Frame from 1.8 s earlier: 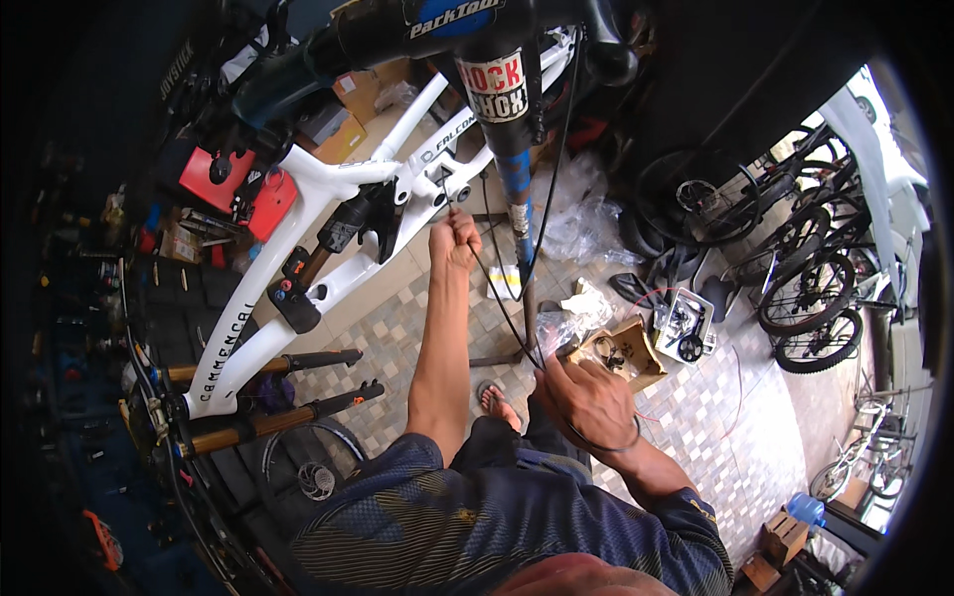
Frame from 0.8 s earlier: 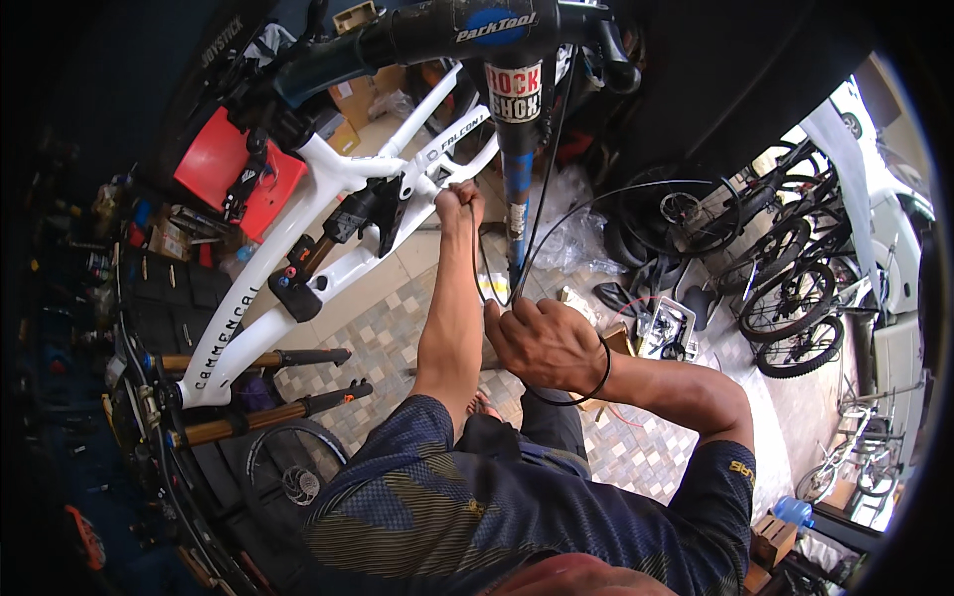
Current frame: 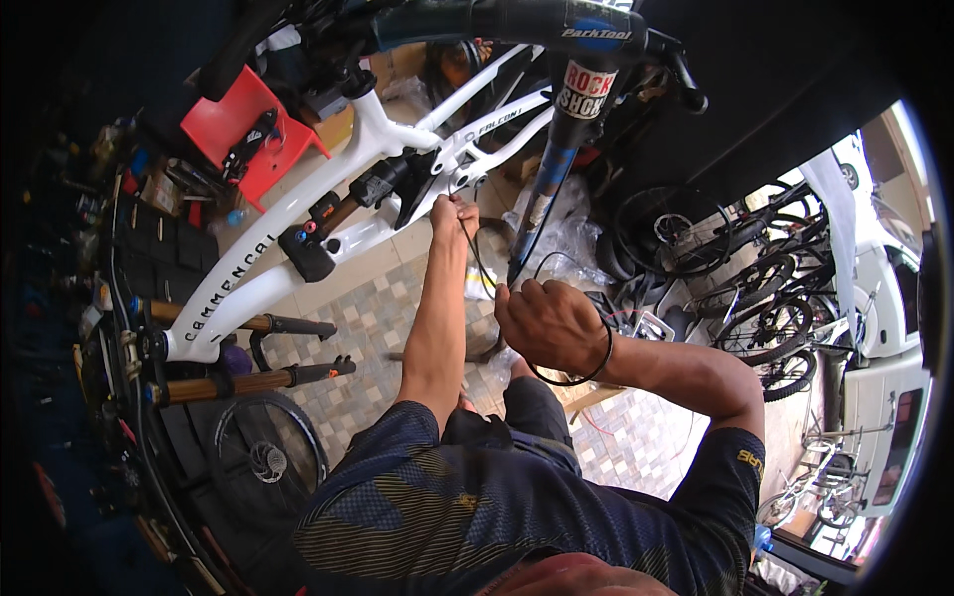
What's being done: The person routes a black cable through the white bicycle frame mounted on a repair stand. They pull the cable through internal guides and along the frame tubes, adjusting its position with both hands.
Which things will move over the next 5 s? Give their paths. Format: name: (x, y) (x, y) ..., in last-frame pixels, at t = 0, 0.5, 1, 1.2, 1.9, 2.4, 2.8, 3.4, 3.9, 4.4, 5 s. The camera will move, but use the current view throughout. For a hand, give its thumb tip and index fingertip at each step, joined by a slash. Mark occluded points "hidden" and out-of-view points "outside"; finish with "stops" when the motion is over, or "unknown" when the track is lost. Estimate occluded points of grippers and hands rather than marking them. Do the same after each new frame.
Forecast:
black cable: (496, 288) (520, 296) (564, 293) (563, 336) (549, 333) (531, 334) (526, 319) (528, 314) (539, 288) (522, 255) (497, 241)
left hand: (456, 191)/(458, 194) (472, 181)/(476, 188) (476, 180)/(483, 182) (488, 187)/(492, 199) (481, 185)/(487, 191) (477, 186)/(478, 192) (468, 185)/(475, 190) (478, 194)/(482, 195) (479, 157)/(482, 155) (474, 179)/(478, 177) (464, 174)/(467, 170)
right hand: (526, 318)/(513, 290) (549, 329)/(534, 293) (579, 309)/(567, 301) (578, 342)/(560, 340) (566, 359)/(563, 330) (553, 360)/(548, 327) (540, 345)/(538, 319) (548, 336)/(546, 310) (553, 313)/(547, 294) (530, 266)/(526, 251) (501, 265)/(492, 238)

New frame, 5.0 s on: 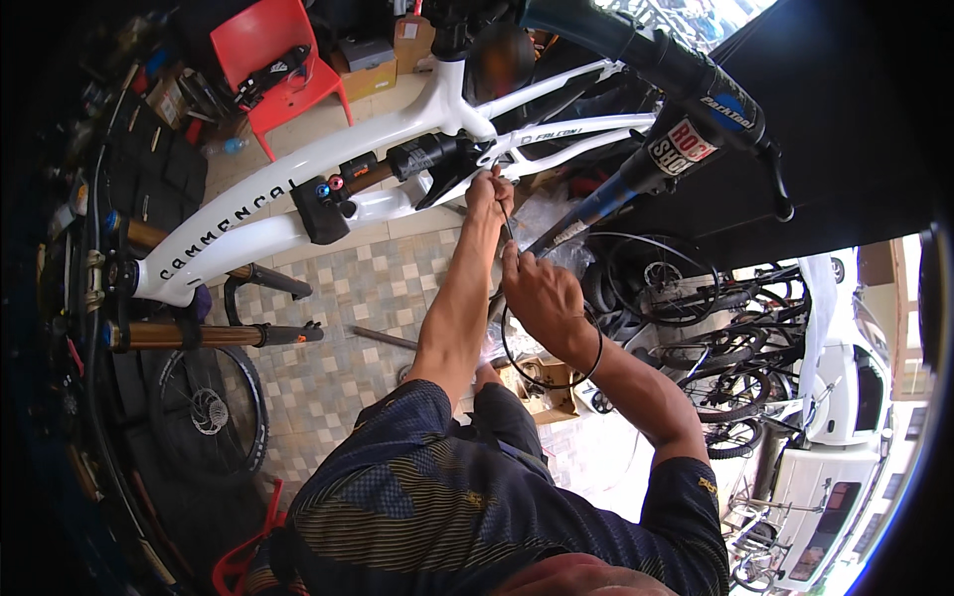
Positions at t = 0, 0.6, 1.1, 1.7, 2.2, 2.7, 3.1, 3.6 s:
black cable: (516, 250) (511, 264) (505, 235) (502, 239) (519, 234) (544, 239) (508, 240) (497, 245)
left hand: (494, 172)/(499, 169) (518, 196)/(525, 204) (499, 177)/(505, 180) (508, 195)/(515, 196) (509, 198)/(518, 204) (453, 234)/(443, 213) (387, 116)/(349, 104) (400, 128)/(354, 118)
right hand: (524, 280)/(522, 250) (508, 292)/(512, 292) (515, 267)/(518, 260) (517, 266)/(522, 259) (515, 233)/(500, 240) (529, 227)/(528, 208) (530, 240)/(530, 210) (527, 238)/(526, 208)

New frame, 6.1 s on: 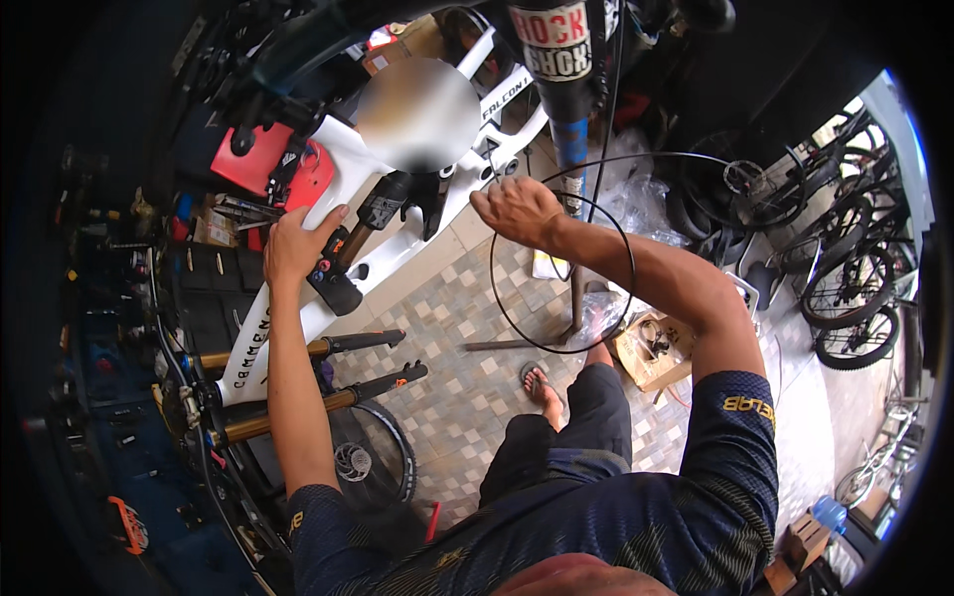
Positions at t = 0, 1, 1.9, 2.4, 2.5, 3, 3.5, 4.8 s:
black cable: (495, 238) (486, 232) (535, 164) (527, 175) (523, 181) (480, 221) (487, 220) (481, 198)
right hand: (494, 203)/(494, 197) (484, 191)/(485, 188) (508, 176)/(505, 173) (498, 181)/(490, 179) (497, 185)/(493, 181) (494, 193)/(492, 173) (490, 188)/(493, 183) (496, 184)/(493, 170)

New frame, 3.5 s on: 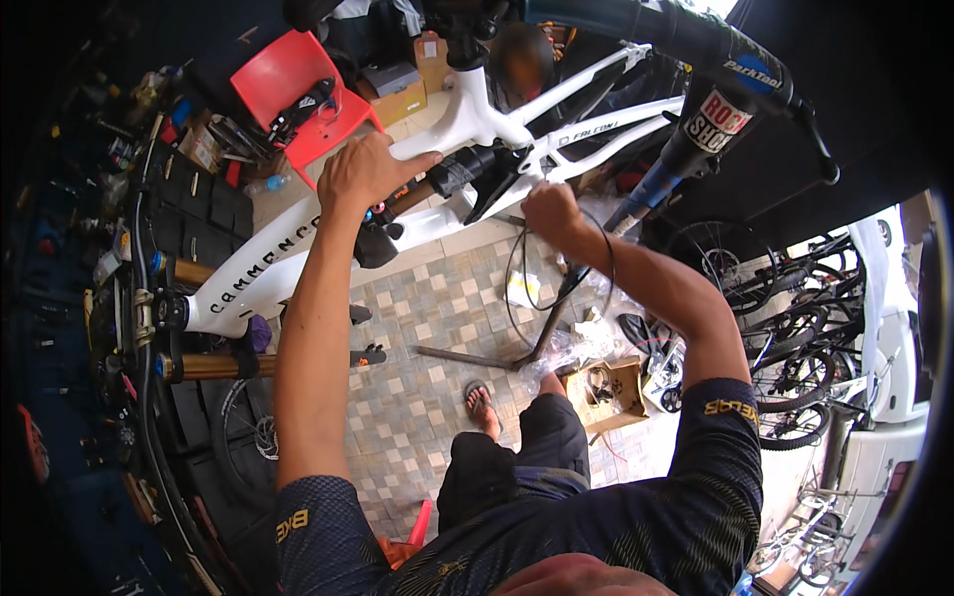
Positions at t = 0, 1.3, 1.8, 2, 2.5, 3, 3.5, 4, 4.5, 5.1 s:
black cable: (523, 231) (526, 209) (523, 240) (569, 196) (530, 227) (566, 174) (519, 236) (567, 209) (542, 211) (557, 232)
left hand: (435, 161)/(386, 160) (442, 161)/(387, 159) (433, 160)/(392, 150) (443, 158)/(399, 147) (448, 159)/(390, 163) (441, 157)/(387, 167) (442, 162)/(388, 155) (531, 233)/(512, 203) (532, 238)/(524, 232) (537, 226)/(546, 235)
right hand: (538, 203)/(541, 200) (547, 201)/(546, 189) (542, 195)/(540, 183) (551, 194)/(549, 183) (538, 203)/(541, 194) (552, 187)/(550, 181) (545, 190)/(543, 180) (553, 190)/(540, 197) (712, 326)/(682, 312) (706, 154)/(698, 149)

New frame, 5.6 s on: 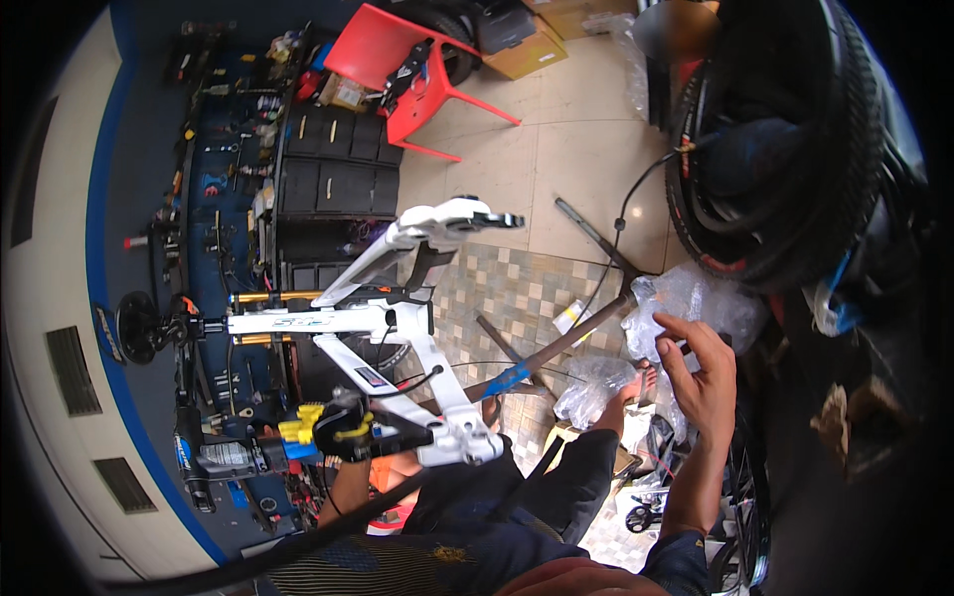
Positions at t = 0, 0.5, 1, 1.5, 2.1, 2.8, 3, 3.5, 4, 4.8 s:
black cable: (465, 364) (457, 366) (465, 364) (436, 366) (401, 368) (375, 360) (375, 378) (362, 385) (400, 396) (360, 397)
left hand: (363, 397)/(379, 400) (373, 415)/(388, 415) (372, 406)/(385, 406) (375, 388)/(385, 386) (389, 361)/(398, 368) (366, 365)/(368, 359) (361, 379)/(366, 378) (336, 406)/(355, 419) (376, 402)/(384, 396) (343, 404)/(353, 402)
right hand: (662, 345)/(665, 319) (647, 309)/(645, 293) (628, 312)/(628, 292) (629, 373)/(635, 346) (412, 523)/(415, 502) (370, 424)/(374, 418) (392, 418)/(408, 412) (383, 352)/(395, 336) (419, 351)/(414, 348) (360, 402)/(386, 387)

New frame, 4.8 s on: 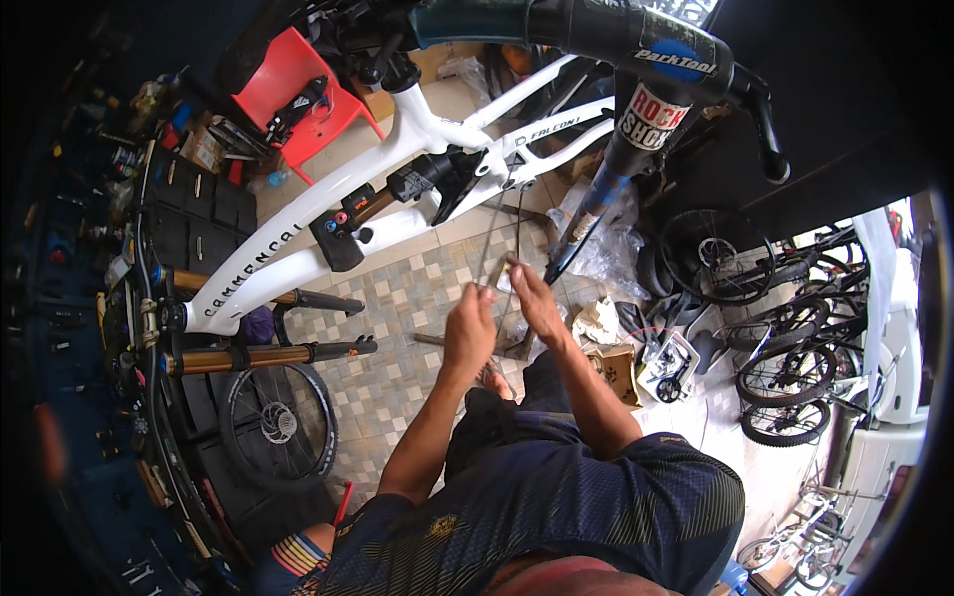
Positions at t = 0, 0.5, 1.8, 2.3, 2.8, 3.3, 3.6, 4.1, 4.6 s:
black cable: (499, 276) (519, 274) (503, 308) (504, 227) (470, 265) (475, 258) (468, 244) (468, 265) (514, 230)
left hand: (487, 294)/(487, 297) (439, 301)/(439, 297) (546, 211)/(541, 198) (514, 196)/(520, 211) (516, 197)/(507, 205) (510, 195)/(503, 197) (488, 190)/(475, 195) (480, 211)/(474, 218) (491, 201)/(483, 195)
right hand: (513, 268)/(510, 261) (517, 276)/(501, 283) (503, 262)/(498, 260) (496, 254)/(494, 258) (481, 243)/(470, 242) (498, 231)/(486, 225) (486, 242)/(479, 236) (515, 324)/(516, 325) (695, 300)/(691, 295)

